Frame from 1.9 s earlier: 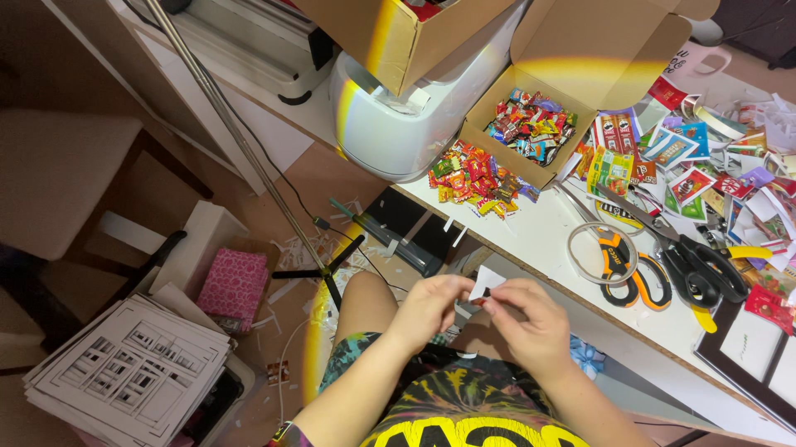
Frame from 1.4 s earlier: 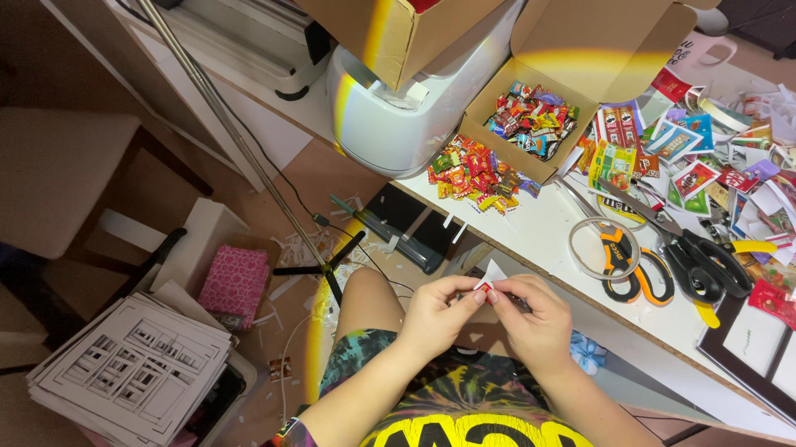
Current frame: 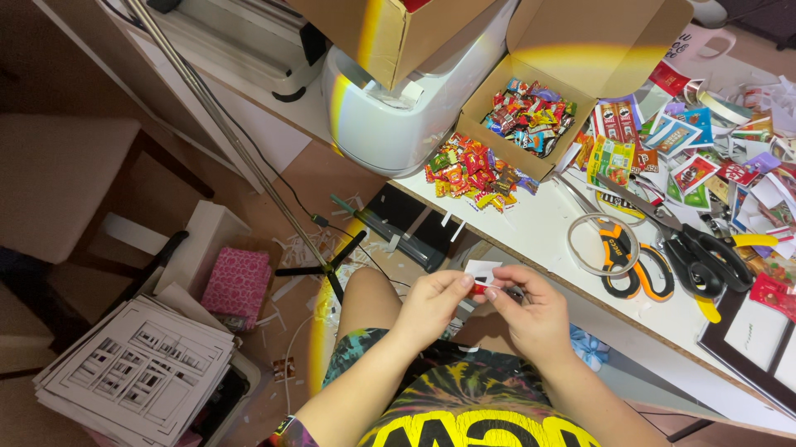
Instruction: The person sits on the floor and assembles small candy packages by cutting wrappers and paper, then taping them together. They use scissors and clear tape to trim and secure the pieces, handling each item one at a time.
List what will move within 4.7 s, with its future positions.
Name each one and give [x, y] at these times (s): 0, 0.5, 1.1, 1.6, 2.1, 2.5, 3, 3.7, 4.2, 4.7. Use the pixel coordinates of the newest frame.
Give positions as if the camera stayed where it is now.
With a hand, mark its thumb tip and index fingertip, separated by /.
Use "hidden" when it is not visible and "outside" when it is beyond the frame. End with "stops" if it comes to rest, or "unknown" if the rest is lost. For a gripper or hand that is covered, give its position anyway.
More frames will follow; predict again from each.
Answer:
small red and white paper snack wrapper: [483, 276] [479, 277] [480, 290] [479, 289] [482, 289] [478, 281] [467, 271] [477, 288] [484, 287] [489, 297]
left hand: [473, 273]/[483, 283] [463, 282]/[466, 280] [473, 296]/[483, 291] [471, 295]/[480, 289] [472, 298]/[481, 291] [472, 295]/[475, 288] [449, 271]/[451, 262] [466, 285]/[465, 268] [474, 301]/[463, 261] [479, 306]/[474, 271]
right hand: [481, 293]/[490, 271] [493, 286]/[492, 281] [485, 291]/[483, 288] [482, 291]/[481, 288] [488, 287]/[486, 294] [482, 286]/[482, 287] [491, 297]/[490, 300] [487, 293]/[488, 279] [494, 286]/[502, 279] [527, 290]/[524, 267]

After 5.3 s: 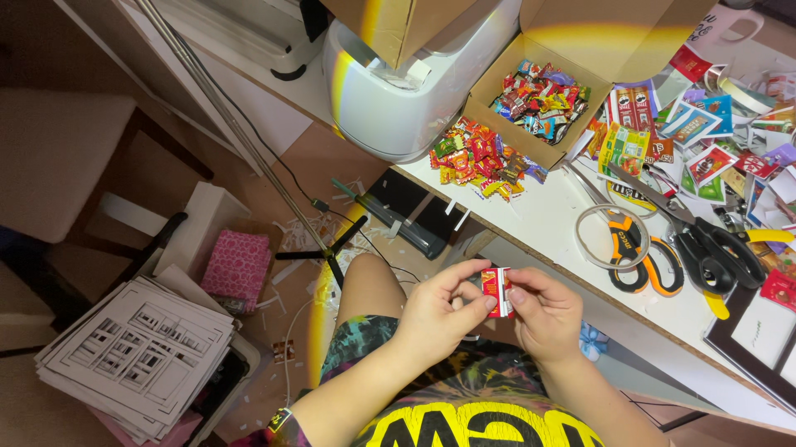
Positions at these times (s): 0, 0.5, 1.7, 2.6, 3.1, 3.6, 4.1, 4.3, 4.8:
small red and white paper snack wrapper: [498, 292] [498, 291] [480, 271] [469, 281] [463, 272] [457, 273] [466, 284] [475, 293] [480, 303]
left hand: [493, 300]/[489, 265] [493, 299]/[490, 265] [478, 278]/[467, 250] [468, 291]/[475, 264] [461, 283]/[468, 257] [458, 280]/[466, 265] [454, 288]/[457, 263] [456, 296]/[459, 289] [456, 298]/[462, 285]
right hand: [510, 291]/[513, 275] [500, 289]/[508, 274] [488, 291]/[491, 274] [482, 307]/[483, 299] [457, 318]/[460, 282] [455, 319]/[455, 284] [462, 318]/[459, 284] [478, 311]/[462, 313] [487, 321]/[466, 315]

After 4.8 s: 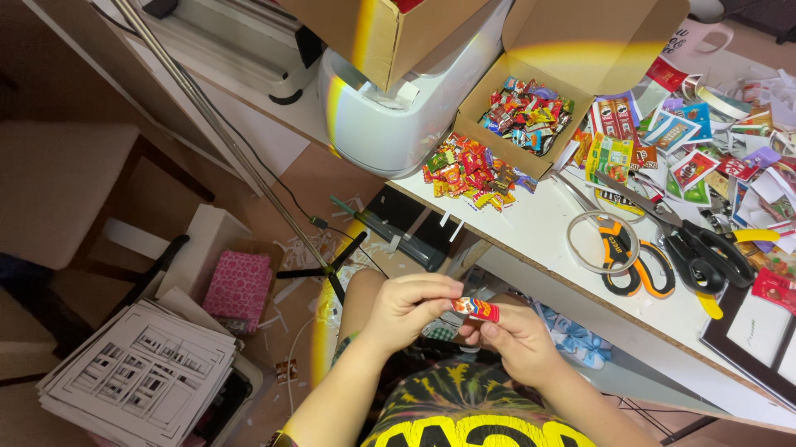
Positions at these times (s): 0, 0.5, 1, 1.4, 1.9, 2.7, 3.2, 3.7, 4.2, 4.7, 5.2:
small red and white paper snack wrapper: [476, 309] [466, 294] [453, 292] [433, 267] [443, 280] [435, 289] [458, 297] [446, 295] [434, 283] [441, 291] [442, 292]
roll of tape: [602, 242] [602, 242] [602, 242] [602, 242] [602, 242] [602, 242] [547, 239] [515, 258] [526, 245] [519, 256] [512, 261]
tiny dark square piece: hidden hidden hidden [434, 299] [455, 297] [464, 279] [491, 293] [479, 288] [465, 278] [472, 285] [472, 282]
left hand: [452, 305]/[458, 293] [465, 316]/[475, 286] [451, 290]/[464, 286] [415, 255]/[438, 261] [431, 265]/[446, 271] [459, 283]/[458, 280] [486, 298]/[485, 294] [477, 293]/[473, 289] [457, 278]/[457, 277] [467, 284]/[466, 283] [471, 286]/[468, 279]
right hand: [484, 327]/[464, 322] [460, 328]/[453, 299] [454, 325]/[450, 301] [462, 311]/[457, 295] [464, 300]/[460, 296] [572, 255]/[588, 239] [547, 262]/[552, 256] [495, 280]/[496, 274] [495, 278]/[500, 267] [485, 281]/[502, 275] [474, 286]/[490, 281]

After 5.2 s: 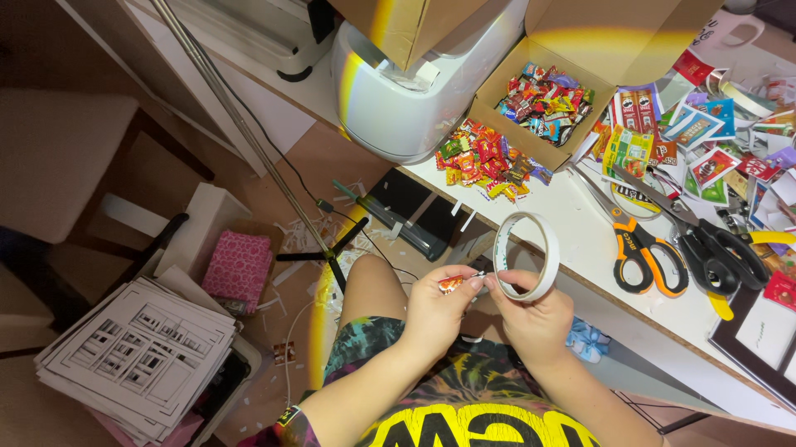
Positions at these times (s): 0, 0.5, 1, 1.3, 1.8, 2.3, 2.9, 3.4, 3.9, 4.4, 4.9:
small red and white paper snack wrapper: [450, 284] [456, 286] [467, 284] [462, 293] [441, 271] [449, 276] [457, 297] hidden hidden hidden hidden
roll of tape: [526, 257] [527, 259] [550, 261] [569, 248] [576, 215] [569, 216] stops
left hand: [480, 279]/[477, 273] [485, 283]/[479, 276] [490, 284]/[488, 277] [472, 268]/[470, 274] [466, 265]/[470, 260] [477, 271]/[475, 265] [487, 290]/[488, 285] [482, 293]/[489, 289] [484, 295]/[492, 290] [484, 294]/[491, 291] [479, 287]/[482, 285]
right hand: [484, 280]/[501, 275] [491, 283]/[503, 279] [508, 287]/[521, 287] [529, 269]/[531, 279] [565, 238]/[578, 233] [488, 291]/[486, 281] [495, 279]/[495, 273] [492, 287]/[491, 274] [493, 288]/[494, 274] [492, 286]/[494, 273] [492, 281]/[490, 277]

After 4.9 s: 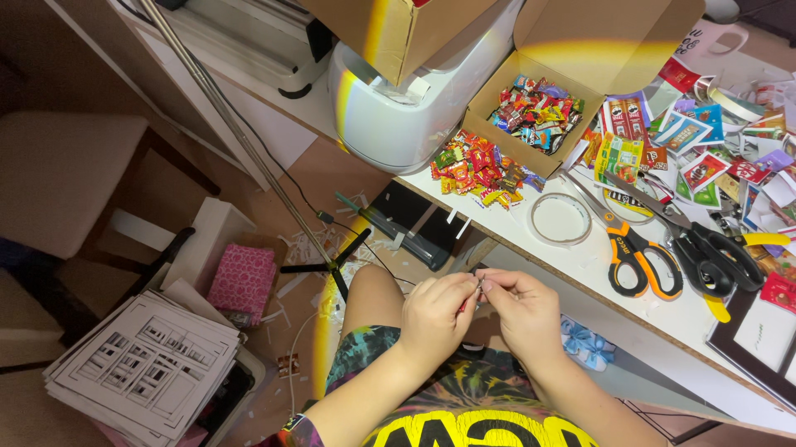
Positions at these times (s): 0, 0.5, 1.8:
small red and white paper snack wrapper: hidden [449, 300] [442, 281]
left hand: [473, 289]/[476, 287] [478, 290]/[481, 287] [434, 270]/[459, 264]
right hand: [487, 284]/[485, 280] [486, 293]/[486, 298] [491, 281]/[494, 278]

